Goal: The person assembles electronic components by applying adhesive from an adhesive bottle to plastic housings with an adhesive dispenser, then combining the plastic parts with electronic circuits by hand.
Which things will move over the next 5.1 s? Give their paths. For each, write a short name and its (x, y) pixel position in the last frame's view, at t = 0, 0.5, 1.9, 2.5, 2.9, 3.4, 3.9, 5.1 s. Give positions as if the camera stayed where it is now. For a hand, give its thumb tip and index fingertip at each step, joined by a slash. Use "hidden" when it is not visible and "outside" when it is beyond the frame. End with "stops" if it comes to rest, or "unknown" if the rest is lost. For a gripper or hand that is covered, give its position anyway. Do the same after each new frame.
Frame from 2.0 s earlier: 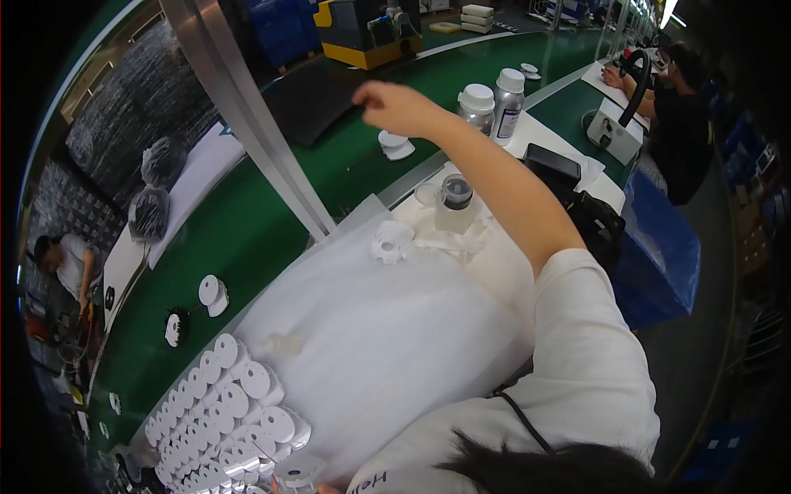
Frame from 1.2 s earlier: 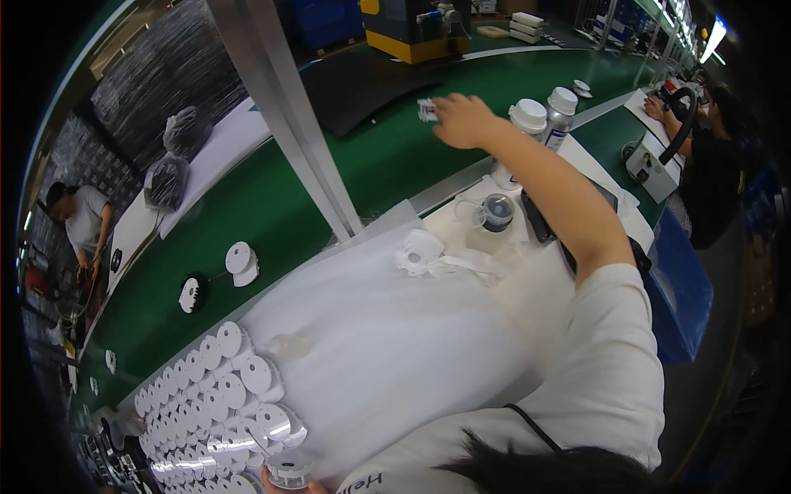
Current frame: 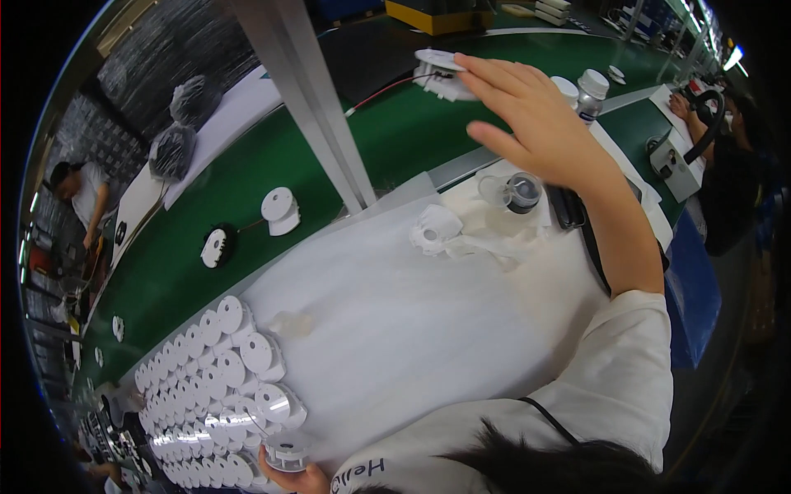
white round plastic housing with red-black wire: (444, 75) (455, 121) hidden hidden hidden hidden hidden hidden
white round plastic housing with wire: (287, 452) (290, 453) outside (348, 490) stops
left hand: (308, 467)/(255, 451) (320, 462)/(266, 448) (362, 493)/outside (358, 487)/outside (357, 486)/outside (354, 491)/outside (351, 491)/outside (358, 489)/outside
right hand: (484, 129)/(473, 82) (481, 140)/(472, 122) (366, 420)/(357, 433) (361, 411)/(351, 419) stops

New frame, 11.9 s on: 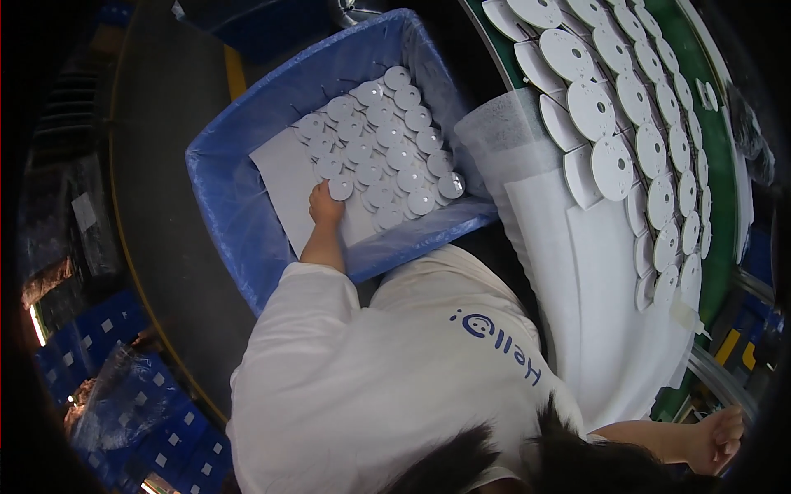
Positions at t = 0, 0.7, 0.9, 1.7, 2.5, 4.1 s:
white round plastic housing with wire: (707, 95) (707, 95) (707, 95) (707, 95) (705, 139) hidden
left hand: (340, 199)/(330, 182) (343, 196)/(327, 179) (345, 199)/(323, 180) (293, 99)/(291, 90) (705, 193)/(712, 159) unknown

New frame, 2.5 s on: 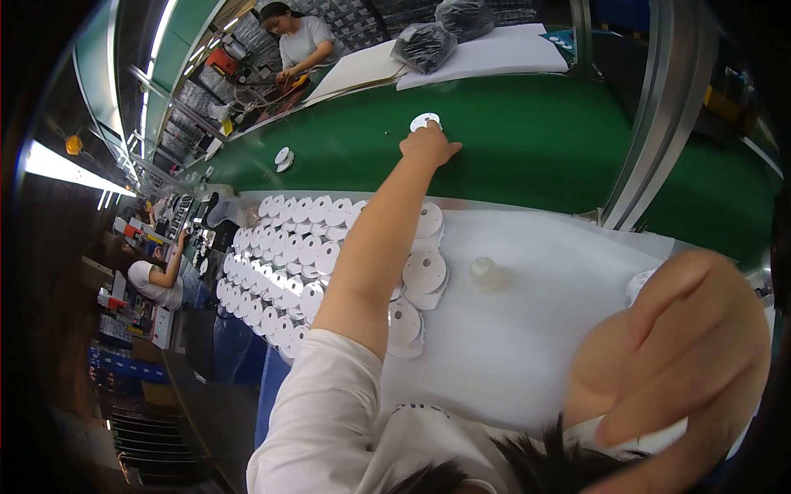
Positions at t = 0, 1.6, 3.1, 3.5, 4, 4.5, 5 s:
white round plastic housing with wire: (425, 126) hidden (351, 434) (348, 434) stops
left hand: (460, 150)/(429, 131) (138, 346)/(139, 322) (381, 440)/(367, 432) (380, 443)/(367, 435) (380, 443)/(366, 438) (283, 387)/(281, 386) (353, 156)/(329, 148)
right hand: (612, 479)/(598, 482) (527, 443)/(450, 412) (498, 455)/(436, 385) (477, 437)/(461, 366) (436, 429)/(419, 384) (458, 446)/(443, 439) (446, 424)/(429, 418)

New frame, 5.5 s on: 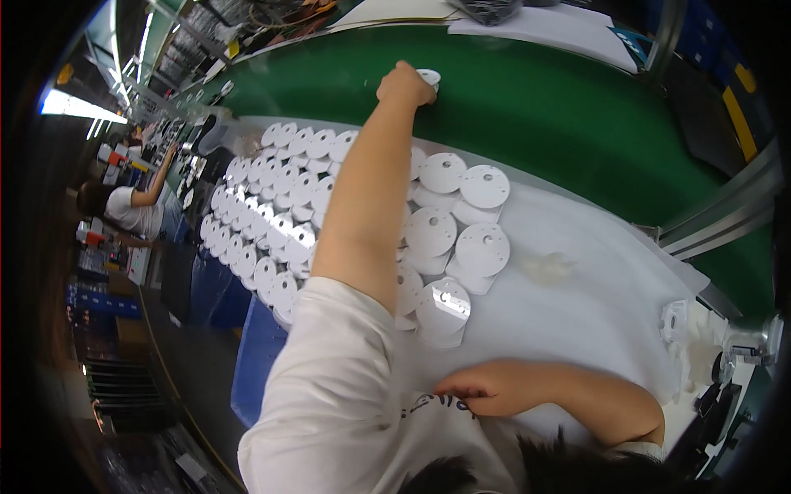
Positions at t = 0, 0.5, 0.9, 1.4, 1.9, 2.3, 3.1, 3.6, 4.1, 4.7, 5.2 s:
white round plastic housing with wire: (426, 83) (199, 293) (330, 402) (362, 401) (369, 398) stops
left hand: (432, 97)/(400, 72) (212, 323)/(186, 285) (338, 416)/(326, 399) (368, 419)/(359, 399) (370, 413)/(364, 402) (370, 407)/(373, 409) (369, 410)/(370, 410) (367, 411)/(370, 410) (365, 409)/(366, 409) stops
right hand: (472, 407)/(442, 397) (477, 389)/(456, 375) (515, 357)/(487, 345) (526, 321)/(494, 312) (529, 320)/(496, 310) stops

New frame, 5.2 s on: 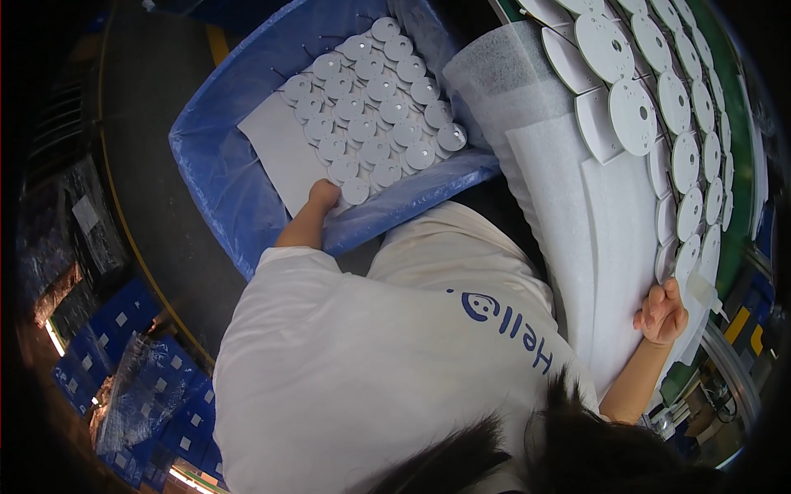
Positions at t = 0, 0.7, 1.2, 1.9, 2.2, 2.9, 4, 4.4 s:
left hand: (337, 191)/(338, 192) (341, 186)/(341, 195) (318, 149)/(331, 146) outside outside outside (753, 381)/(730, 399) (752, 376)/(729, 378)
right hand: (680, 311)/(667, 279) (678, 310)/(667, 280) (638, 404)/(634, 367) outside outside outside (714, 434)/(710, 427) (737, 387)/(722, 398)

